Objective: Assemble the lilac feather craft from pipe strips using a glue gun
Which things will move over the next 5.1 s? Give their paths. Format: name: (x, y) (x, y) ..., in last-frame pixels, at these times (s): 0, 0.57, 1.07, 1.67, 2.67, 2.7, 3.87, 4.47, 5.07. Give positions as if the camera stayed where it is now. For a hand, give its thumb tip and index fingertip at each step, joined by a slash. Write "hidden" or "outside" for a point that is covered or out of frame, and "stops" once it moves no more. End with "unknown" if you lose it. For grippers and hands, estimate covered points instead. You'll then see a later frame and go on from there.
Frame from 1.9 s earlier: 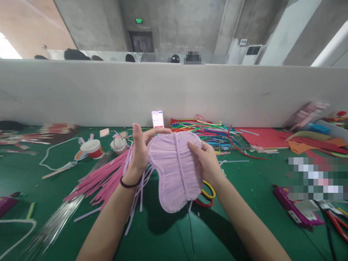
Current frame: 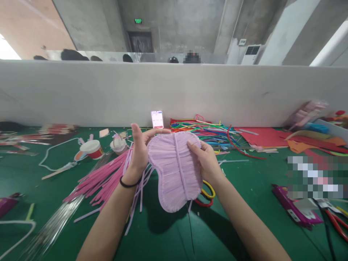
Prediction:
lilac pipe-cleaner feather craft: (177, 170) (177, 169) (191, 168) (202, 166) (196, 165) (195, 162) (179, 139) (183, 162) (184, 159)
left hand: (135, 121)/(171, 133) (139, 120)/(171, 133) (142, 121)/(175, 137) (147, 125)/(181, 141) (152, 123)/(169, 125) (150, 122)/(167, 124) (170, 147)/(168, 145) (176, 159)/(174, 160) (177, 156)/(173, 159)
right hand: (187, 142)/(185, 142) (188, 142)/(185, 141) (196, 140)/(194, 141) (202, 142)/(199, 141) (200, 140)/(197, 140) (202, 138)/(199, 138) (193, 148)/(192, 143) (196, 148)/(194, 147) (197, 144)/(196, 142)

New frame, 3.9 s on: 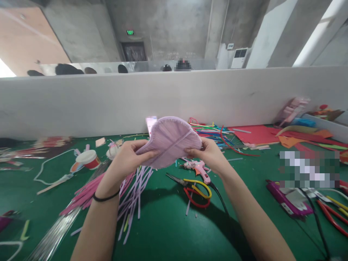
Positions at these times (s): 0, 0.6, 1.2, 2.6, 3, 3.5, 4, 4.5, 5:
lilac pipe-cleaner feather craft: (171, 143) (176, 165) (177, 162) (179, 161) (176, 157) (176, 160) (177, 164) stops
left hand: (162, 152)/(161, 150) (169, 163)/(167, 164) (170, 160)/(167, 163) (169, 160)/(163, 164) (166, 158)/(161, 160) (167, 161)/(165, 159) (168, 163)/(169, 163) stops
right hand: (184, 151)/(184, 146) (186, 150)/(185, 150) (187, 147)/(187, 145) (196, 141)/(192, 142) (204, 139)/(204, 141) (187, 152)/(188, 139) (186, 152)/(187, 154) (191, 149)/(191, 148) (187, 150)/(188, 149)

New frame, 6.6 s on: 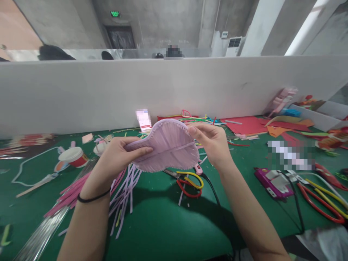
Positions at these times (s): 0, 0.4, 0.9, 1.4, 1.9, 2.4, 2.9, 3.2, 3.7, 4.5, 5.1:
lilac pipe-cleaner feather craft: (166, 148) (165, 145) (165, 143) (163, 143) (163, 143) (164, 143) (164, 143) (163, 141) (164, 140) (149, 133) (173, 141)
left hand: (155, 149)/(153, 148) (155, 148)/(152, 146) (154, 145)/(152, 140) (153, 145)/(151, 142) (153, 145)/(150, 142) (153, 146)/(150, 144) (155, 145)/(153, 142) (154, 143)/(152, 139) (155, 143)/(153, 138) (141, 149)/(151, 144) (139, 144)/(147, 137)
right hand: (187, 129)/(185, 131) (185, 131)/(184, 131) (185, 130)/(185, 131) (194, 123)/(190, 123) (189, 130)/(185, 130) (187, 136)/(188, 135) (187, 134)/(186, 135) (186, 130)/(184, 132) (186, 131)/(184, 130) (193, 122)/(182, 132) (192, 125)/(189, 128)

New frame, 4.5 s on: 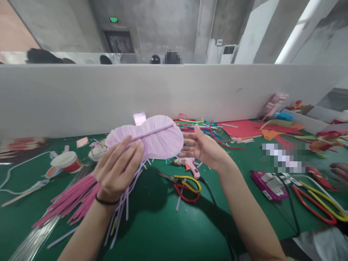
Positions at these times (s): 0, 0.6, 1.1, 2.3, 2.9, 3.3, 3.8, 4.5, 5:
lilac pipe-cleaner feather craft: (147, 137) (171, 145) (170, 170) (166, 169) (163, 167) (162, 164) (163, 158) (166, 151) (166, 150)
left hand: (138, 154)/(149, 148) (137, 149)/(145, 141) (169, 143)/(168, 143) (164, 142)/(162, 141) (161, 141)/(160, 139) (159, 139)/(157, 137) (152, 134)/(154, 137) (153, 139)/(153, 142) (154, 145)/(154, 142)
right hand: (190, 126)/(180, 136) (190, 129)/(187, 132) (176, 139)/(177, 143) (178, 133)/(173, 140) (174, 139)/(176, 142) (175, 137)/(177, 141) (179, 136)/(180, 140) (185, 131)/(187, 136) (185, 132)/(185, 136)

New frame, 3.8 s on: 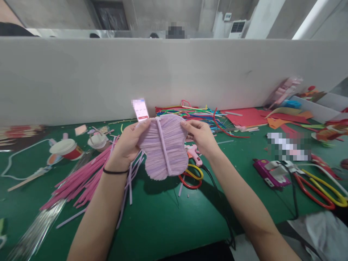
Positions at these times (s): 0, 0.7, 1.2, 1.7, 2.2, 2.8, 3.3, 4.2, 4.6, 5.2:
lilac pipe-cleaner feather craft: (165, 146) (168, 138) (168, 138) (169, 140) (169, 140) (169, 140) (168, 140) (165, 144) (161, 152) (159, 153)
left hand: (153, 120)/(154, 124) (154, 125)/(154, 130) (155, 132)/(155, 129) (152, 136)/(154, 135) (152, 136)/(154, 135) (151, 135)/(155, 133) (153, 134)/(154, 131) (141, 116)/(134, 127) (158, 127)/(155, 126) (155, 127)/(152, 126)
right hand: (182, 123)/(183, 128) (189, 117)/(190, 123) (189, 118)/(189, 123) (188, 118)/(189, 124) (188, 118)/(189, 123) (188, 118)/(188, 123) (187, 119)/(187, 123) (183, 122)/(184, 127) (180, 124)/(176, 133) (176, 125)/(176, 133)

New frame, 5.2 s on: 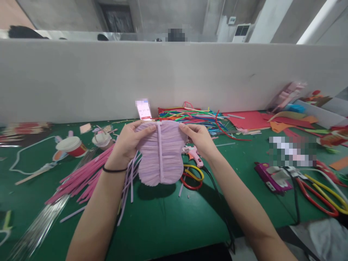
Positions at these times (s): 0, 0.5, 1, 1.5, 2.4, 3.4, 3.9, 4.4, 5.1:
lilac pipe-cleaner feather craft: (161, 152) (156, 146) (156, 144) (153, 142) (144, 128) (143, 125) (132, 120) (158, 139) (173, 150)
left hand: (159, 127)/(155, 126) (150, 122)/(147, 122) (149, 121)/(145, 121) (145, 121)/(141, 120) (126, 114)/(125, 116) (122, 112)/(122, 115) (104, 118)/(111, 118) (147, 146)/(148, 138) (173, 138)/(169, 131)
right hand: (179, 126)/(178, 133) (173, 132)/(174, 137) (170, 137)/(173, 140) (167, 141)/(171, 145) (164, 142)/(166, 145) (164, 142)/(164, 148) (193, 147)/(178, 132) (177, 134)/(175, 122) (180, 129)/(181, 132)

